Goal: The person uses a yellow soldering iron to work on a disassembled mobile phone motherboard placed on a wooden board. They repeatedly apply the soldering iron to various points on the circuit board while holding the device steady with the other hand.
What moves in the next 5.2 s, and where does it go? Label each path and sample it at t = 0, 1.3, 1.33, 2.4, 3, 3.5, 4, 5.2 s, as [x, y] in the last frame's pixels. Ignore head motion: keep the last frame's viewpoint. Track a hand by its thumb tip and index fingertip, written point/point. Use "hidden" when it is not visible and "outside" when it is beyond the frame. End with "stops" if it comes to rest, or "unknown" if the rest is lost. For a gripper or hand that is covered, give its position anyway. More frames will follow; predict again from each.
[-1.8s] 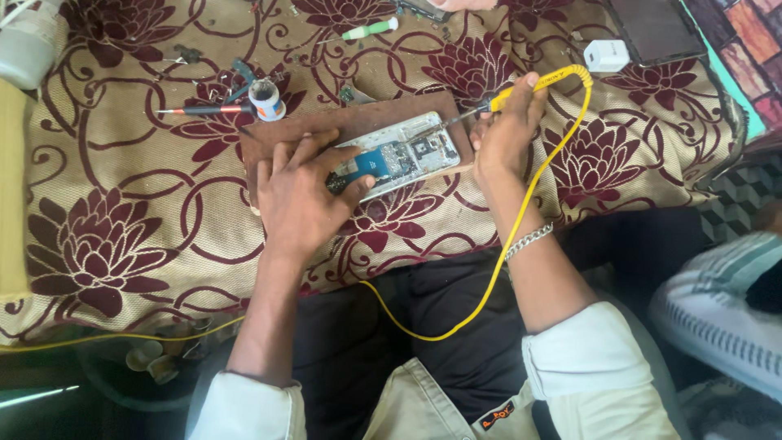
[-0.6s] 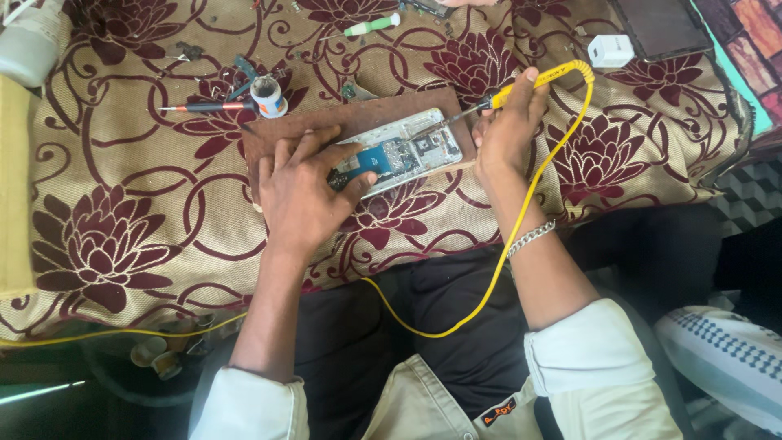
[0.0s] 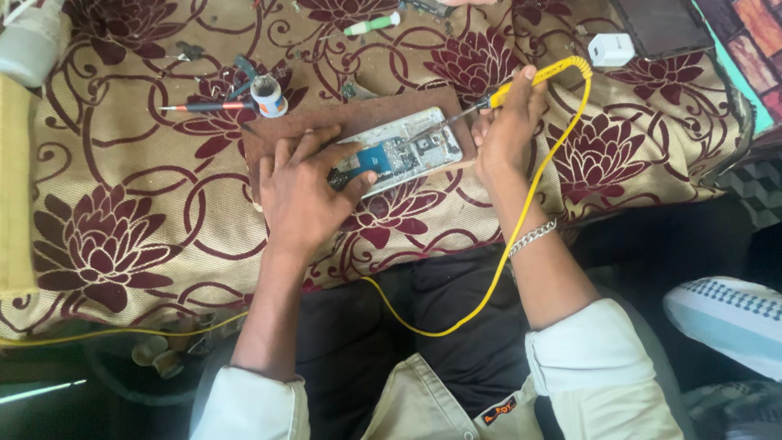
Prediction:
right hand: [536, 72]/[535, 67] [547, 77]/[534, 75] [547, 77]/[533, 74] [550, 81]/[535, 73] [550, 79]/[551, 78] [551, 78]/[552, 77] [553, 83]/[539, 76] [547, 80]/[534, 73]

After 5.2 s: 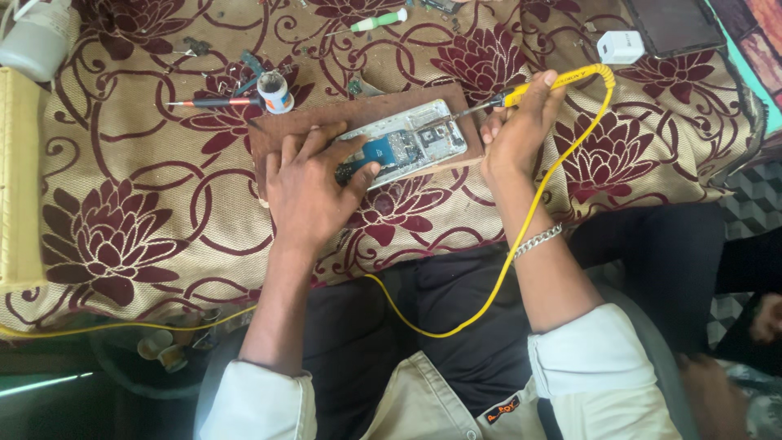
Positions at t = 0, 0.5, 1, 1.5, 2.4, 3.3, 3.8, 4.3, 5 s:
yellow soldering iron: [517, 95] [516, 95] [518, 91] [496, 98] [506, 212] [492, 209] [474, 173] [497, 210] [496, 209]
disassembled white phone with blue motherboard: [398, 145] [398, 145] [397, 147] [396, 159] [398, 172] [396, 168] stops
left hand: [377, 171]/[360, 138] [377, 172]/[360, 140] [376, 174]/[360, 141] [370, 184]/[359, 150] [375, 196]/[370, 156] [376, 192]/[364, 155] stops
right hand: [558, 76]/[545, 68] [558, 75]/[544, 68] [558, 67]/[539, 63] [506, 85]/[516, 78] [512, 224]/[525, 208] [493, 223]/[509, 203] [463, 176]/[478, 155] [499, 223]/[517, 205] [501, 220]/[520, 204]

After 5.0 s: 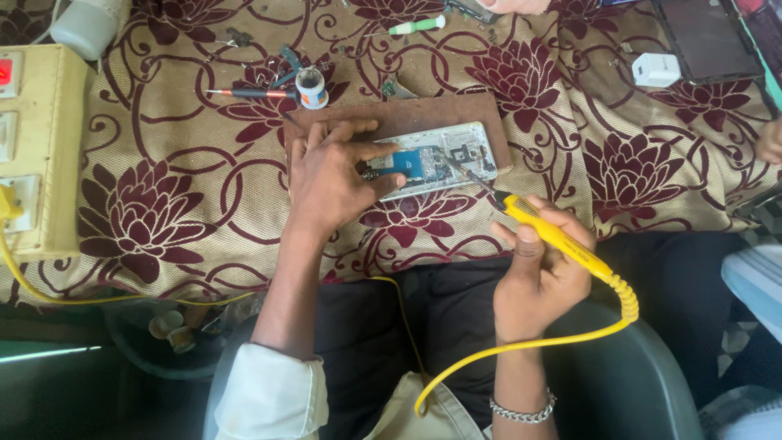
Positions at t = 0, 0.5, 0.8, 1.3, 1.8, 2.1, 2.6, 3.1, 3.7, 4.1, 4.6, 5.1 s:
yellow soldering iron: [523, 213] [530, 213] [534, 213] [539, 212] [538, 213] [534, 212] [534, 210] [533, 210] [561, 213] stops
right hand: [527, 223]/[547, 209] [536, 223]/[554, 209] [543, 222]/[559, 210] [559, 215]/[563, 205] [554, 216]/[555, 208] [552, 217]/[554, 208] [554, 216]/[557, 204] [554, 216]/[555, 205] [586, 219]/[586, 210] [595, 220]/[585, 213] [596, 216]/[582, 212] [595, 216]/[576, 213]

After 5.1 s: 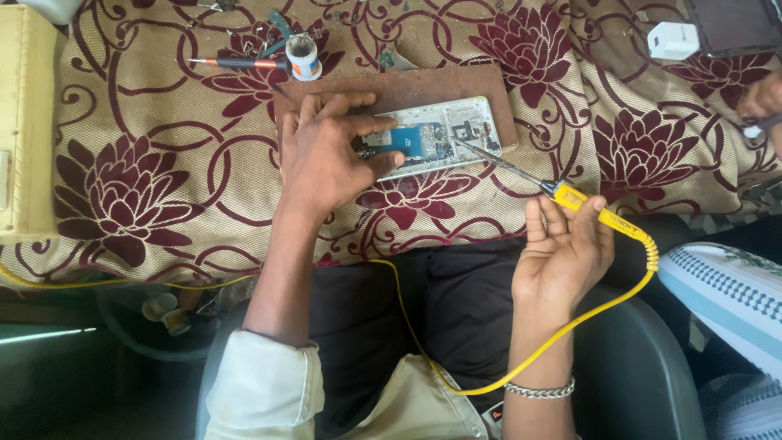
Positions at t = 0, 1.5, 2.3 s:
yellow soldering iron: [571, 198] [545, 196] [547, 195]
right hand: [604, 201]/[583, 197] [577, 196]/[566, 194] [579, 195]/[571, 194]

